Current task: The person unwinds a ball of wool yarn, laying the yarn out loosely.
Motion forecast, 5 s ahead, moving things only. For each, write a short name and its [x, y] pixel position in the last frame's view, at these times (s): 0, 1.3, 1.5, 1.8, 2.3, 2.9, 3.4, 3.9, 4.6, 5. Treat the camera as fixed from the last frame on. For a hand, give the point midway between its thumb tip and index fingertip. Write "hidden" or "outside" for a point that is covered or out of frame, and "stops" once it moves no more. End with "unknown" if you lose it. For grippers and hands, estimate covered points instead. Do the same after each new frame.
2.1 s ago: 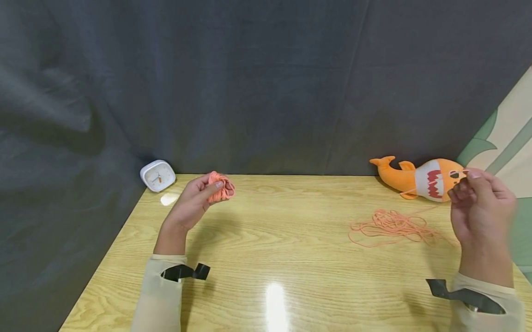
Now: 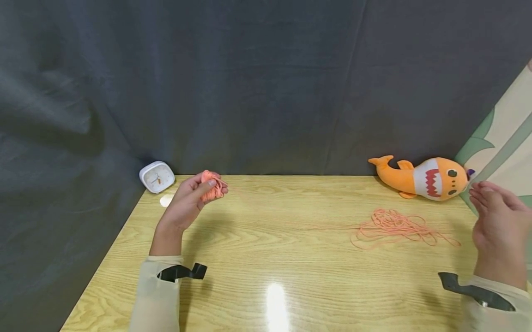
right hand: [487, 181] [294, 181] [275, 187] [255, 195] [260, 201] [292, 192] [315, 189] [330, 184] [359, 180] [379, 177]

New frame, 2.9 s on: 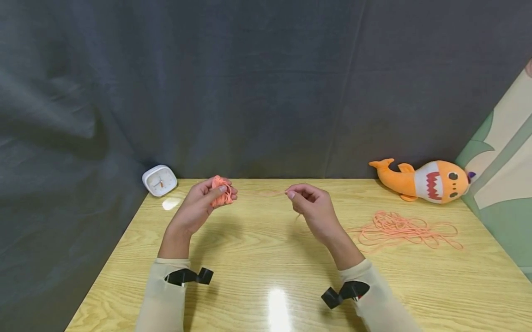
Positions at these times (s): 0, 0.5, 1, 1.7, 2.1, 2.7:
left hand: [236, 187] [235, 187] [234, 186] [233, 185] [233, 186] [227, 179]
right hand: [293, 194] [316, 191] [331, 187] [360, 182] [379, 179] [398, 176]

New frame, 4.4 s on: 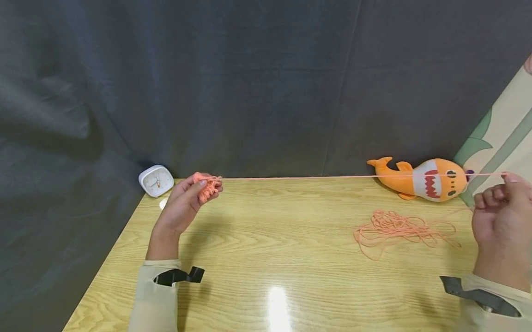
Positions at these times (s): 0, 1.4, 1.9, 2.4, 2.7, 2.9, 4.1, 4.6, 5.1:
ball of coral-orange yarn: [209, 187] [216, 190] stops
left hand: [216, 180] [226, 183] [226, 183] [226, 183] [229, 184] stops
right hand: [508, 176] [490, 179] [493, 178] [391, 171] [334, 178] [308, 183] [255, 210] [282, 196] [306, 187]

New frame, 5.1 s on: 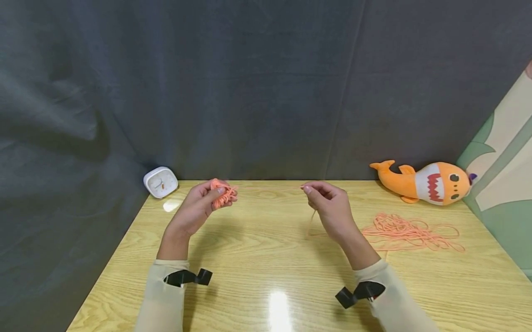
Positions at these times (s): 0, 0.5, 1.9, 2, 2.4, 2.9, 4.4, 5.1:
ball of coral-orange yarn: [223, 194] [223, 194] [222, 194] [221, 193] [220, 194] [217, 193] stops
right hand: [309, 189] [336, 184] [410, 169] [416, 168] [440, 167] [470, 170] [512, 183] [473, 174]

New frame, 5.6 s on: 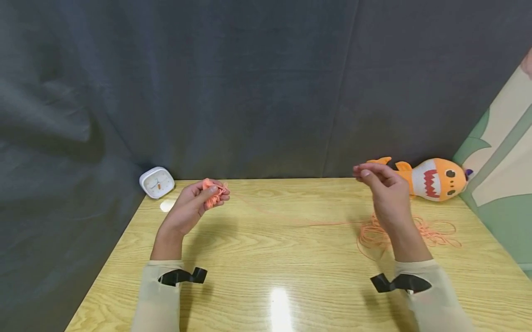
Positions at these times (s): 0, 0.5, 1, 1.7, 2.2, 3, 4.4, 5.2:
right hand: [368, 169] [287, 184] [251, 197] [265, 198] [298, 189] [336, 182] [399, 175] [429, 172]

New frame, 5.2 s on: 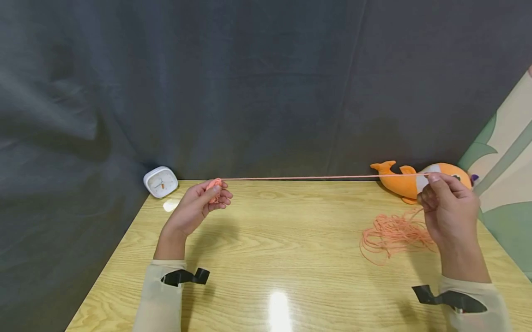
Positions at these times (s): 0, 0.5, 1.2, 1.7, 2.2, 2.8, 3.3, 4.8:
ball of coral-orange yarn: [214, 191] [215, 189] [211, 187] [211, 188] [209, 187] [207, 182] [210, 184] [214, 184]
left hand: [230, 188] [228, 183] [223, 180] [220, 180] [216, 181] [211, 177] [216, 177] [216, 183]
right hand: [434, 177] [439, 176] [446, 175] [457, 176] [481, 180] [481, 183] [479, 183] [488, 186]

